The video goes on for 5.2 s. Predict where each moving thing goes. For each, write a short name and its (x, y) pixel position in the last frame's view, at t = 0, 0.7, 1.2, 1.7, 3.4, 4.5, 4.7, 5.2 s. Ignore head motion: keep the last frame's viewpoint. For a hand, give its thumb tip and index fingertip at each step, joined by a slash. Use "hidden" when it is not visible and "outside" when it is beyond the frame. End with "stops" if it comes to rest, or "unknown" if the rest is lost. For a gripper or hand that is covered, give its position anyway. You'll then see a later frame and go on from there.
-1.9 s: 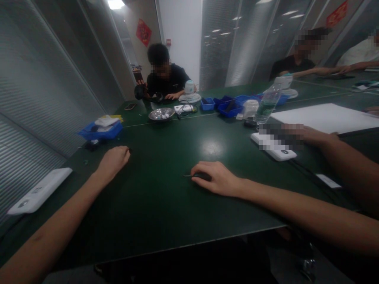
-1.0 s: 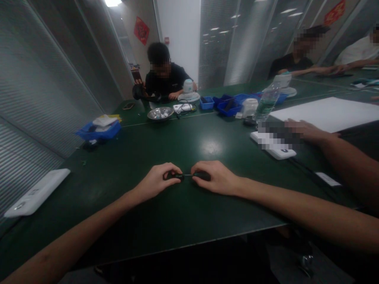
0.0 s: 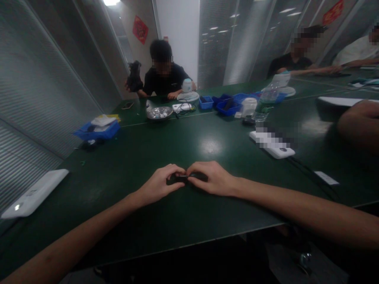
small black plastic casing with green circuit board: (178, 179) (136, 153) (120, 153) (120, 153) hidden (122, 151) (138, 153) (176, 179)
left hand: (184, 185)/(186, 177) (136, 157)/(138, 152) (113, 158)/(112, 152) (108, 153)/(105, 156) (125, 158)/(124, 157) (125, 150)/(121, 151) (141, 154)/(139, 154) (182, 185)/(184, 179)

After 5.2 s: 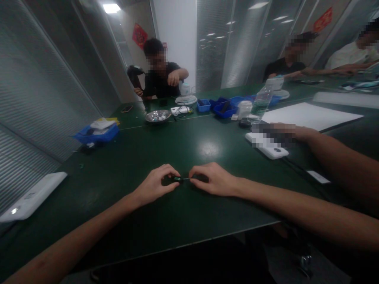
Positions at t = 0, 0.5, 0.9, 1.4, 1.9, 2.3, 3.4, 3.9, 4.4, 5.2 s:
small black-handled screwdriver: (198, 178) (197, 179) (195, 173) (200, 171) (199, 172) stops
small black plastic casing with green circuit board: (174, 180) (178, 182) (177, 178) (175, 178) (121, 154) stops
left hand: (179, 185)/(181, 179) (182, 186)/(183, 182) (183, 187)/(185, 176) (174, 180)/(176, 178) (122, 157)/(119, 152) (116, 158)/(112, 155) (120, 152)/(118, 149) (123, 154)/(122, 150) (124, 154)/(121, 151) (121, 158)/(126, 154)
right hand: (193, 182)/(191, 180) (191, 184)/(189, 181) (189, 177)/(187, 175) (194, 174)/(192, 172) (193, 176)/(192, 173) stops

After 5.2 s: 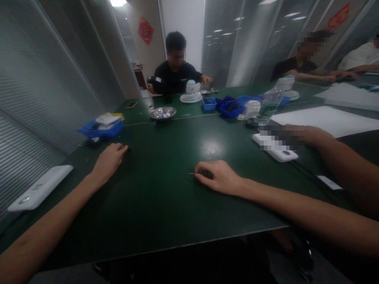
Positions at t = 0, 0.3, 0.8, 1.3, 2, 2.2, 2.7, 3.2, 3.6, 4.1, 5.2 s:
small black-handled screwdriver: (204, 174) (204, 173) (203, 172) (207, 171) (202, 171) (207, 168) stops
small black plastic casing with green circuit board: (128, 150) (128, 150) (144, 153) (182, 171) (183, 172) (184, 172) (164, 158) (121, 147) stops
left hand: (125, 155)/(130, 150) (126, 152)/(127, 152) (144, 157)/(144, 155) (185, 175)/(191, 165) (188, 177)/(193, 164) (187, 177)/(190, 160) (165, 162)/(170, 157) (123, 151)/(123, 143) (107, 150)/(116, 139) (114, 151)/(114, 150) (122, 147)/(121, 146)
right hand: (199, 177)/(197, 174) (198, 177)/(197, 174) (198, 177)/(196, 173) (203, 175)/(200, 173) (197, 173)/(195, 171) (201, 169)/(200, 168) stops

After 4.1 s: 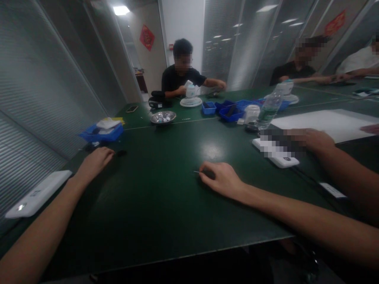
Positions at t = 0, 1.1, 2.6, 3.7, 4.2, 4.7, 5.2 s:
small black-handled screwdriver: (208, 174) (207, 173) (207, 173) (205, 178) (201, 181) (202, 178) (206, 176)
small black plastic casing with green circuit board: (121, 153) (121, 153) (123, 151) (179, 176) (182, 178) (182, 179) (142, 160)
left hand: (113, 156)/(114, 155) (122, 152)/(121, 150) (123, 156)/(126, 154) (184, 180)/(185, 173) (185, 183)/(190, 174) (184, 186)/(191, 173) (139, 163)/(144, 159)
right hand: (202, 175)/(201, 173) (202, 175)/(201, 173) (202, 176)/(201, 174) (200, 181)/(198, 178) (195, 184)/(192, 181) (196, 181)/(194, 178) (199, 180)/(197, 177)

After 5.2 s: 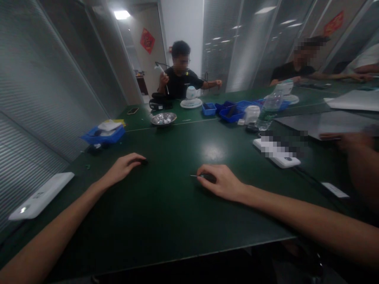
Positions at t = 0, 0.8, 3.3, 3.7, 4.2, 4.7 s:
small black-handled screwdriver: (207, 177) (206, 178) (205, 180) (205, 179) (204, 183) (201, 185)
small black plastic casing with green circuit board: (143, 162) (119, 158) hidden (179, 178) (179, 183) (181, 186)
left hand: (140, 164)/(145, 160) (112, 156)/(109, 155) unknown
right hand: (200, 180)/(198, 178) (200, 181)/(198, 179) (199, 183)/(197, 180) (200, 183)/(197, 180) (199, 186)/(197, 183) (194, 190)/(193, 187)

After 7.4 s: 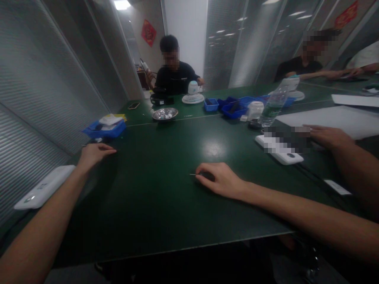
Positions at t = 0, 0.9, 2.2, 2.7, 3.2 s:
small black-handled screwdriver: (205, 176) (205, 176) (206, 173) (213, 161) (214, 165)
small black plastic casing with green circuit board: (113, 151) (113, 151) (153, 158) (180, 164) (181, 166)
left hand: (115, 152)/(110, 150) (117, 151)/(113, 152) (152, 160)/(153, 158) (187, 170)/(190, 160) (183, 171)/(186, 167)
right hand: (199, 178)/(198, 176) (199, 179)/(197, 176) (201, 177)/(198, 172) (207, 166)/(206, 163) (209, 166)/(203, 162)

